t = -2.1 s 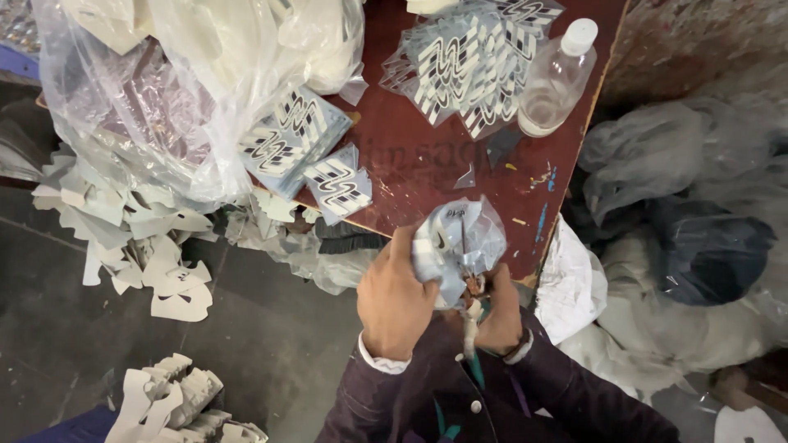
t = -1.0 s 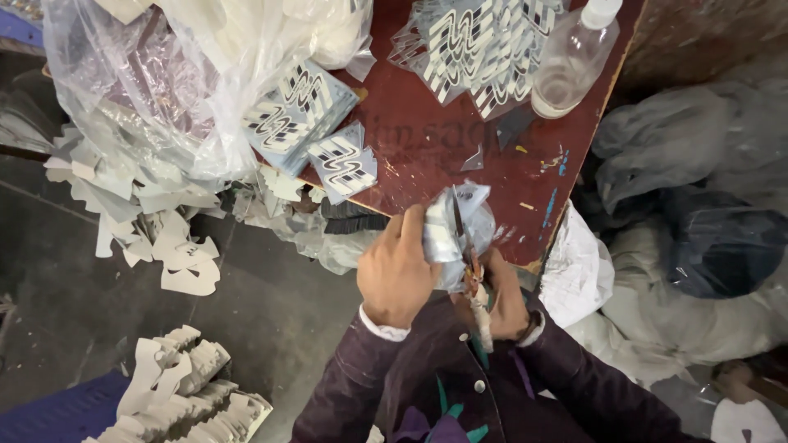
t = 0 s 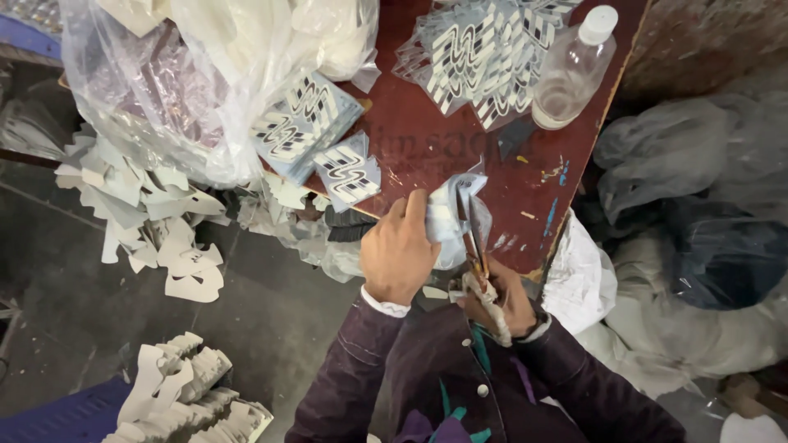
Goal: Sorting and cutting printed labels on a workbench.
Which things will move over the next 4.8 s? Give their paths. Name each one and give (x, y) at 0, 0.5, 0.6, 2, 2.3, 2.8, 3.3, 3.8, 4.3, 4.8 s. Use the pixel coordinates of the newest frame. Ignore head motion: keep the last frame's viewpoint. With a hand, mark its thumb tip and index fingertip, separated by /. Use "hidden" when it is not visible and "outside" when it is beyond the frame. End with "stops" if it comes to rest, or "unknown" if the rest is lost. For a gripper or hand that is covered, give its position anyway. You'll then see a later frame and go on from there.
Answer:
rusty scissors with wrapped handles: (479, 268) (483, 267) (490, 264) (479, 237) (519, 225) (533, 247) (555, 238) stops
stack of printed transparent labels: (453, 224) (458, 226) (450, 229) (339, 138) (334, 223) (358, 262) (347, 247) (323, 243) (334, 249) (410, 249)
bunch of clear plastic offcuts: hidden hidden hidden (432, 209) (432, 209) (432, 209) (432, 209) (457, 292) hidden hidden
left hand: (435, 236)/(422, 197) (436, 237)/(426, 206) (425, 233)/(418, 203) (342, 160)/(324, 156) (325, 223)/(321, 214) (353, 262)/(354, 257) (343, 247)/(347, 244) (321, 246)/(324, 241) (328, 252)/(327, 244) (404, 252)/(404, 247)
right hand: (460, 299)/(465, 273) (458, 308)/(465, 268) (460, 299)/(470, 272) (453, 270)/(465, 255) (524, 255)/(543, 248) (540, 285)/(563, 270) (513, 259)/(535, 237) (491, 338)/(485, 320) (534, 322)/(536, 314) (656, 314)/(660, 312)

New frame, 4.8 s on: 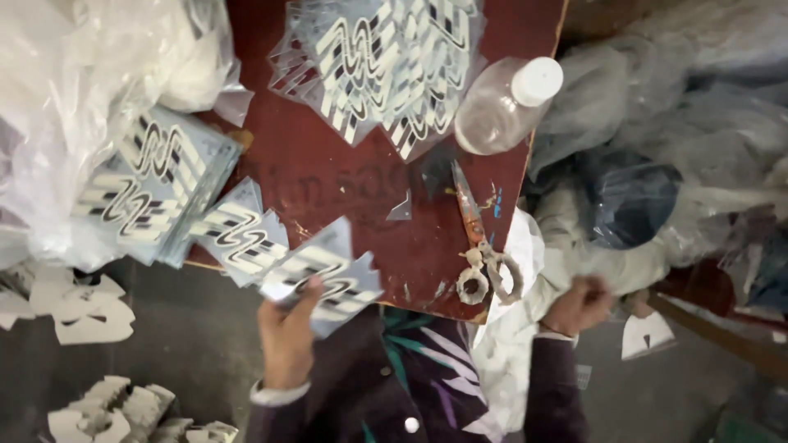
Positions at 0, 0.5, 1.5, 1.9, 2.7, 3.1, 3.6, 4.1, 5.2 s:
stack of printed transparent labels: (323, 278) (365, 253) (372, 255) (365, 248) (370, 237) (348, 238) stops
clear plastic bottle with white cap: (505, 107) (505, 107) (520, 133) (676, 75) (576, 110) (522, 117) stops
small dark wiping cloth: (435, 170) (440, 183) (567, 111) (595, 98) (659, 70) (553, 115) hidden hidden (348, 277)
left hand: (317, 281)/(316, 272) (357, 248)/(340, 248) (365, 248)/(349, 242) (357, 242)/(340, 240) (361, 236)/(330, 211) (343, 280)/(314, 246) (350, 286)/(335, 250) (352, 284)/(339, 256) (327, 249)/(321, 231)
right hand: (574, 277)/(577, 274) (454, 193)/(456, 181) (532, 137)/(608, 98) (609, 114)/(653, 97) (596, 113)/(713, 70) (586, 131)/(575, 118) (360, 272)/(373, 223) (369, 283)/(363, 240) (410, 282)/(391, 271)

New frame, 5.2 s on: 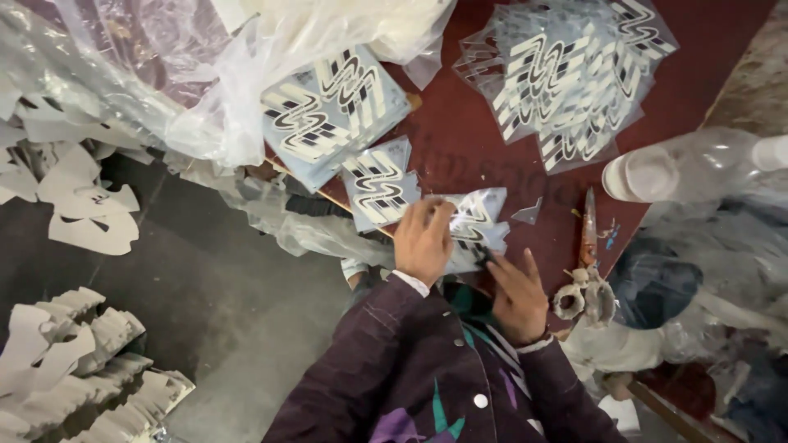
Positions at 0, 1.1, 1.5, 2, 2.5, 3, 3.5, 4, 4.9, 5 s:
small dark wiping cloth: (480, 255) (526, 242) (508, 242) (487, 243) (469, 244) (516, 270) hidden hidden (471, 268) (486, 274)
printed transparent label: hidden hidden hidden hidden hidden (453, 220) (381, 167) stops
left hand: (443, 226)/(451, 207) (462, 267)/(468, 250) (447, 283)/(445, 245) (452, 286)/(445, 247) (448, 255)/(443, 234) (406, 221)/(406, 213) (434, 254)/(420, 246) (430, 258)/(419, 250) (449, 243)/(440, 241) (442, 238)/(438, 234)
right hand: (503, 279)/(492, 264) (535, 250)/(536, 237) (453, 268)/(458, 228) (454, 255)/(455, 208) (452, 295)/(450, 263) (526, 285)/(522, 265) (467, 272)/(459, 251) (439, 256)/(449, 206) (485, 297)/(472, 279) (503, 291)/(495, 275)

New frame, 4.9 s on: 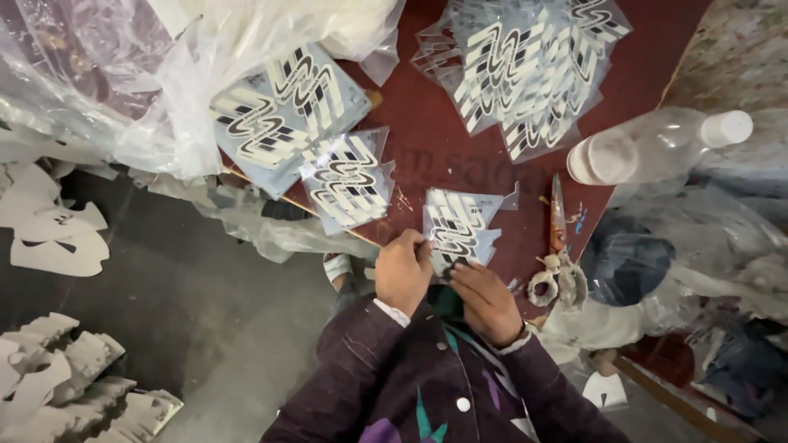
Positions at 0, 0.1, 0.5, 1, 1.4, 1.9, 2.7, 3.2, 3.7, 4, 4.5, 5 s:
small dark wiping cloth: (456, 267) (471, 272) (509, 247) (502, 244) (496, 241) (489, 237) (472, 245) (461, 250) (501, 250) (479, 243) stops
printed transparent label: (458, 229) (460, 229) (356, 182) (366, 179) (366, 179) (366, 179) (366, 179) (366, 179) hidden hidden hidden hidden
printed transparent label: hidden hidden hidden hidden hidden hidden (460, 233) (463, 220) (406, 202) (357, 176) stops
left hand: (431, 244)/(422, 242) (423, 239)/(418, 236) (355, 215)/(341, 201) (429, 258)/(422, 253) (429, 262)/(422, 257) (430, 256)/(420, 256) (416, 237)/(412, 234) (445, 243)/(437, 221) (382, 213)/(372, 208) (413, 246)/(405, 241) (425, 252)/(420, 249) (425, 248)/(417, 251)
right hand: (471, 295)/(457, 277) (488, 286)/(479, 272) (525, 254)/(522, 240) (436, 292)/(450, 235) (438, 268)/(449, 212) (461, 307)/(469, 254) (500, 276)/(512, 245) (469, 278)/(478, 248) (513, 256)/(512, 246) (488, 256)/(486, 231) (429, 257)/(449, 198) (467, 296)/(467, 260)

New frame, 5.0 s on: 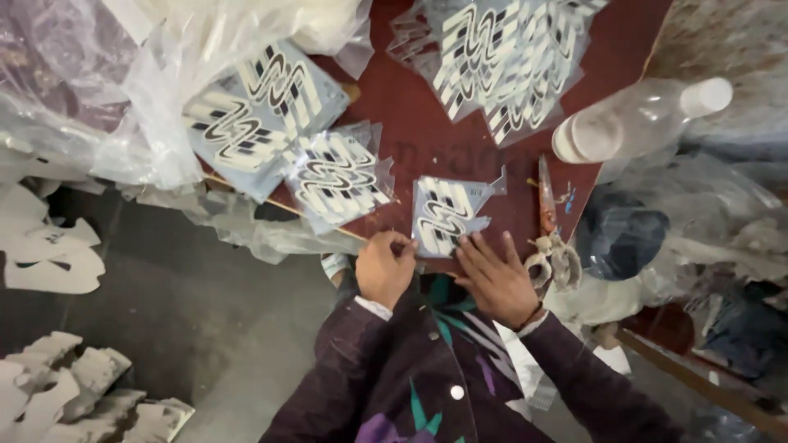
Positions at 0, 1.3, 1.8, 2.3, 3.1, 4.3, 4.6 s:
small dark wiping cloth: (468, 241) hidden (471, 228) (474, 250) hidden (449, 264) (462, 260)
printed transparent label: hidden hidden (450, 215) (419, 218) (341, 174) (341, 174) hidden
printed transparent label: hidden hidden hidden hidden hidden (448, 221) (363, 176)
left hand: (415, 247)/(407, 250) (406, 276)/(420, 246) (420, 255)/(416, 231) (364, 232)/(363, 222) (407, 275)/(405, 242) (410, 241)/(405, 237) (337, 208)/(321, 203)
right hand: (461, 293)/(458, 256) (414, 257)/(431, 192) (445, 289)/(449, 235) (474, 265)/(468, 256) (411, 264)/(426, 194) (460, 289)/(445, 278) (471, 274)/(465, 267)

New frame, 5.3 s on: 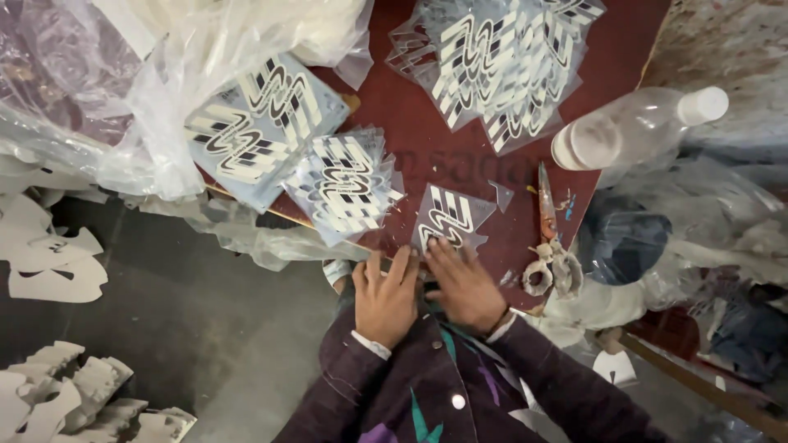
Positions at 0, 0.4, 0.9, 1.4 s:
stack of printed transparent labels: (449, 221) (449, 221) (449, 221) (466, 237)
left hand: (415, 282)/(413, 253) (419, 286)/(413, 258) (420, 267)/(413, 252) (440, 242)/(433, 229)
right hand: (439, 278)/(439, 239) (418, 274)/(425, 212) (447, 287)/(445, 250) (452, 306)/(440, 288)

